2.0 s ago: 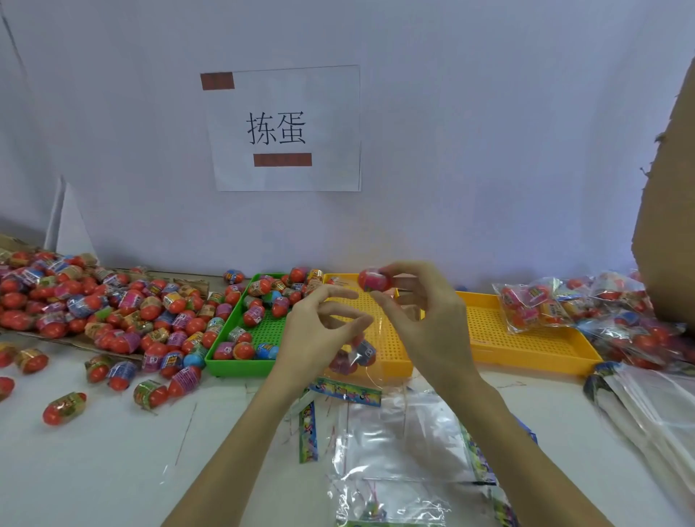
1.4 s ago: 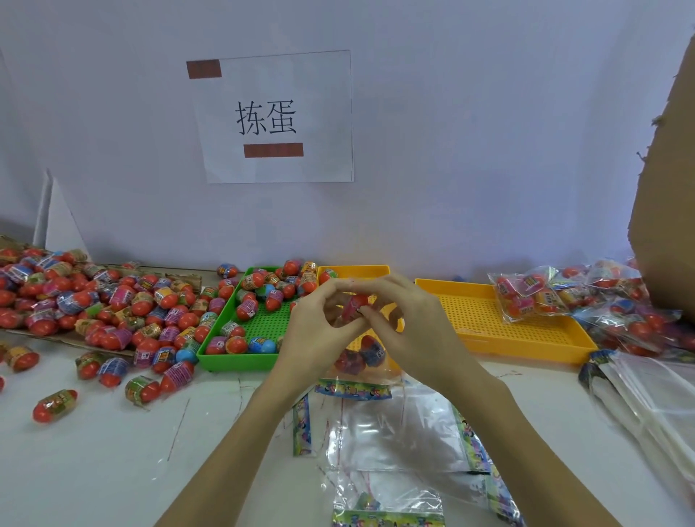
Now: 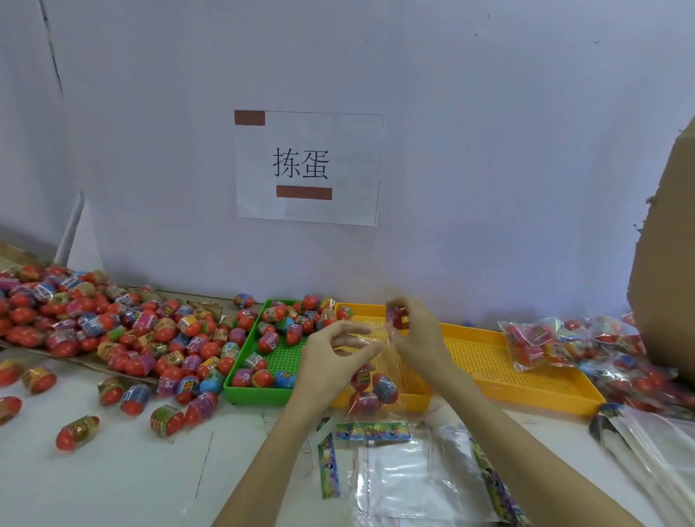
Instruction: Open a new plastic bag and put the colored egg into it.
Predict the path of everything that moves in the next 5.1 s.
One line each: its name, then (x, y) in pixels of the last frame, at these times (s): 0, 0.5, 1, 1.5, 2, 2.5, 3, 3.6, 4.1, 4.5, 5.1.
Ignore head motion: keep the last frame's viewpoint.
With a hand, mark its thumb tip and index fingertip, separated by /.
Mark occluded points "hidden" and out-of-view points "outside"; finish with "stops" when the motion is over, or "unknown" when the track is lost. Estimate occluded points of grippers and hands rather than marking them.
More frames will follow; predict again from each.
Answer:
clear plastic bag of toy eggs: (372, 389) (394, 408) (398, 413) (392, 411) (398, 414) (384, 416) (396, 407) (393, 412) (392, 416) (403, 399) (403, 408)
red toy egg with pink wrapper: (362, 377) (384, 392) (392, 398) (387, 394) (392, 396) (381, 397) (392, 397) (389, 390) (387, 396) (395, 382) (396, 399)
red toy egg with pink wrapper: (397, 316) (426, 331) (415, 347) (407, 361) (412, 360) (400, 372) (410, 374) (408, 383) (406, 398) (419, 381) (420, 396)
left hand: (380, 341)/(370, 331) (412, 360)/(399, 343) (418, 365)/(411, 348) (383, 337)/(404, 343) (389, 339)/(410, 342) (381, 340)/(404, 346) (375, 331)/(398, 339) (385, 334)/(402, 338) (384, 332)/(403, 337) (399, 335)/(403, 337) (385, 344)/(412, 350)
right hand: (389, 321)/(388, 305) (413, 350)/(423, 317) (416, 353)/(409, 329) (410, 364)/(406, 346) (407, 363)/(408, 347) (401, 374)/(390, 346) (400, 377)/(387, 345) (401, 372)/(412, 367) (400, 371)/(402, 373) (415, 355)/(420, 353) (425, 350)/(428, 347)

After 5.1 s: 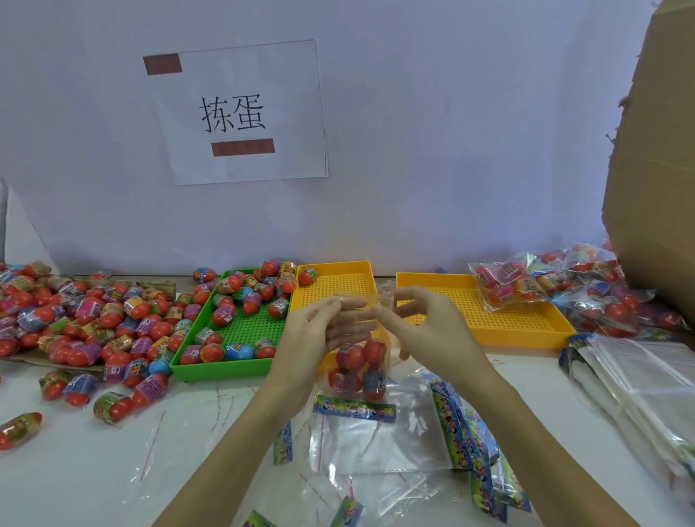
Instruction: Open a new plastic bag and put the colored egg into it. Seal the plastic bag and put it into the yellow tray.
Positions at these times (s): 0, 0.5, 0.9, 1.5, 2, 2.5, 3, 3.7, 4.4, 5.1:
clear plastic bag of toy eggs: (357, 366) (365, 364) (369, 371) (370, 374) (369, 375) (336, 363) (348, 354) (379, 356) (377, 343) (370, 342)
red toy egg with pink wrapper: (350, 358) (356, 358) (359, 360) (364, 366) (361, 367) (330, 352) (338, 347) (364, 347) (361, 334) (355, 332)
red toy egg with pink wrapper: (375, 352) (380, 350) (381, 355) (384, 357) (383, 359) (354, 347) (360, 336) (382, 330) (381, 318) (375, 320)
left hand: (335, 302)/(364, 305) (342, 304)/(353, 304) (351, 306)/(364, 305) (360, 318)/(371, 311) (351, 318)/(364, 317) (317, 302)/(333, 299) (319, 300)/(333, 299) (349, 319)/(348, 305) (332, 310)/(338, 299) (328, 311)/(336, 303)
right hand: (375, 304)/(381, 300) (408, 289)/(405, 279) (366, 310)/(364, 298) (374, 304)/(372, 304) (394, 291)/(396, 292) (423, 299)/(425, 301) (379, 302)/(374, 313) (393, 304)/(388, 306) (403, 300)/(398, 296) (407, 305)/(397, 306)

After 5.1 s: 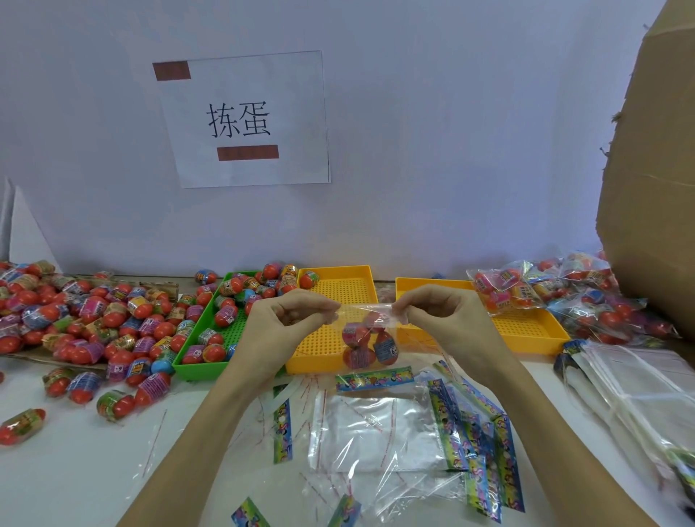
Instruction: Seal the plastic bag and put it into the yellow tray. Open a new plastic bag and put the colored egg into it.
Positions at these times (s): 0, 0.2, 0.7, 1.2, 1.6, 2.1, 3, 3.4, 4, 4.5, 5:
clear plastic bag of toy eggs: (369, 344) (368, 343) (361, 339) (369, 330) (350, 306) (372, 312) (335, 317) (359, 301) (396, 283) (535, 265) (535, 265)
red toy egg with pink wrapper: (355, 335) (354, 333) (347, 328) (354, 316) (341, 300) hidden hidden (373, 311) hidden hidden hidden
red toy egg with pink wrapper: (375, 323) (374, 321) (370, 316) (378, 306) (362, 286) hidden hidden (375, 288) hidden hidden hidden
clear plastic bag with colorful header: hidden hidden hidden hidden hidden hidden hidden hidden hidden (386, 428) (359, 443)
left hand: (329, 314)/(336, 306) (322, 303)/(336, 305) (333, 311)/(332, 294) (342, 305)/(347, 304) (329, 289)/(329, 285) (374, 322)/(364, 294) (296, 280)/(303, 290) (336, 294)/(332, 270) (335, 291)/(325, 256) (376, 339)/(371, 336) (385, 385)/(386, 384)
right hand: (406, 309)/(396, 310) (407, 309)/(393, 307) (388, 309)/(387, 300) (394, 295)/(386, 281) (410, 285)/(395, 294) (397, 294)/(382, 303) (373, 311)/(365, 315) (393, 301)/(392, 283) (412, 286)/(400, 297) (426, 282)/(402, 313) (401, 315)/(392, 322)

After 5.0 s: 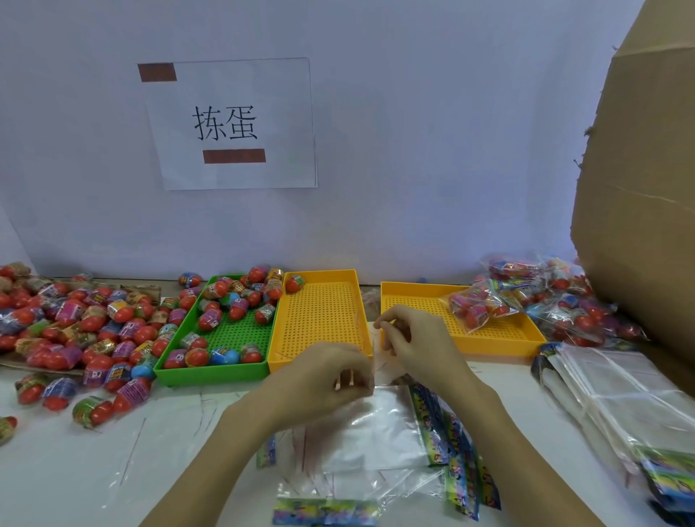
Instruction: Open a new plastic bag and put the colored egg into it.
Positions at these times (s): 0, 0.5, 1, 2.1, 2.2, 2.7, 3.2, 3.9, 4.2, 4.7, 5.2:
clear plastic bag with colorful header: (342, 446) (348, 383) (375, 423) (353, 387) (352, 393) (363, 394) (359, 383) (346, 338) (355, 309) (354, 300) (369, 316)
left hand: (368, 388)/(369, 387) (338, 326)/(308, 263) (364, 343)/(372, 329) (340, 317)/(348, 302) (344, 329)/(366, 320) (396, 358)/(393, 351) (365, 332)/(361, 324) (303, 293)/(306, 268) (307, 290)/(287, 265) (314, 296)/(310, 286) (351, 306)/(319, 277)
right hand: (385, 319)/(376, 326) (425, 274)/(406, 262) (356, 328)/(347, 312) (419, 293)/(403, 283) (415, 293)/(399, 280) (391, 292)/(374, 284) (373, 314)/(373, 318) (406, 274)/(397, 309) (395, 302)/(387, 313) (349, 311)/(363, 276) (375, 298)/(361, 291)

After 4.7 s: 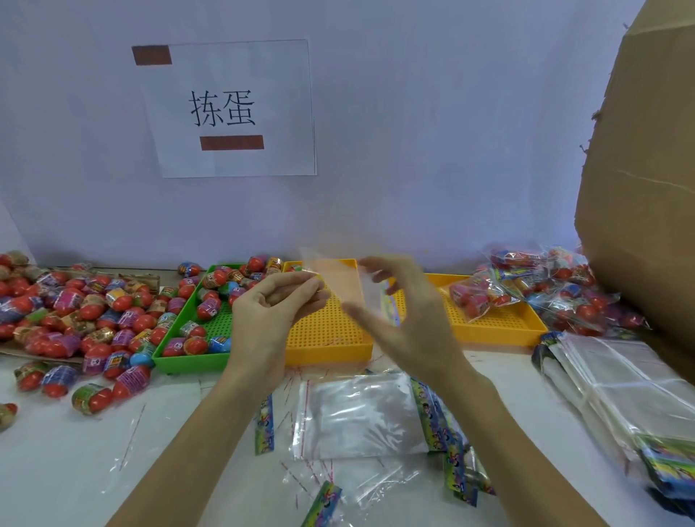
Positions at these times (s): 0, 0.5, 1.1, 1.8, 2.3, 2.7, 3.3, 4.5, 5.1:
clear plastic bag with colorful header: (353, 288) (368, 305) (348, 333) (342, 362) (324, 362) (325, 362) (317, 358) (347, 332) (360, 319)
green plastic tray: (217, 321) (217, 321) (217, 321) (217, 321) (217, 321) (217, 321) (220, 312) (332, 231) (284, 247)
batch of colored toy eggs: (223, 297) (223, 297) (223, 297) (223, 297) (223, 297) (223, 297) (228, 294) (350, 270) (335, 295)
left hand: (312, 284)/(309, 274) (350, 294)/(318, 266) (353, 313)/(352, 315) (371, 358)/(369, 312) (358, 331)/(359, 320) (182, 313)/(164, 308) (177, 305)/(178, 308) (324, 225)/(328, 225) (242, 219)/(246, 216)
right hand: (347, 299)/(363, 265) (374, 286)/(361, 280) (349, 307)/(350, 297) (369, 293)/(377, 304) (353, 301)/(355, 303) (348, 308)/(347, 311) (341, 322)/(332, 320) (388, 299)/(374, 297) (402, 288)/(392, 282)

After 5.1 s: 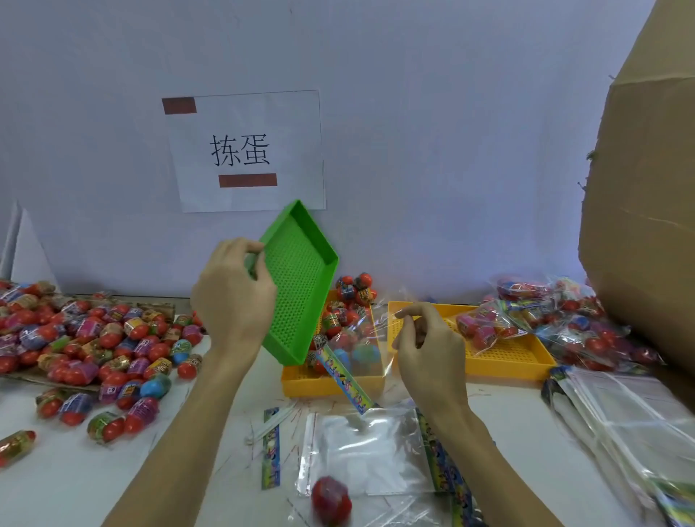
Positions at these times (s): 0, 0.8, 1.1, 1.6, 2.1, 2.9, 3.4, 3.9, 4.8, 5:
clear plastic bag with colorful header: (366, 351) (353, 349) (332, 378) (336, 375) (331, 371) (300, 382) hidden hidden (317, 389) (314, 394)
green plastic tray: (293, 283) (259, 336) (245, 341) (246, 339) (229, 340) (227, 347) stops
red toy egg with magenta wrapper: (331, 501) hidden hidden hidden hidden hidden hidden hidden (342, 330) (333, 341)
left hand: (255, 255)/(259, 252) (232, 314)/(233, 311) (349, 348)/(338, 312) (303, 324)/(303, 330) (273, 345)/(284, 335) (331, 373)/(328, 345) unknown
right hand: (408, 320)/(397, 315) (392, 317)/(383, 313) (355, 334)/(341, 330) (360, 329)/(345, 330) (356, 334)/(343, 334) (338, 349)/(318, 345) unknown

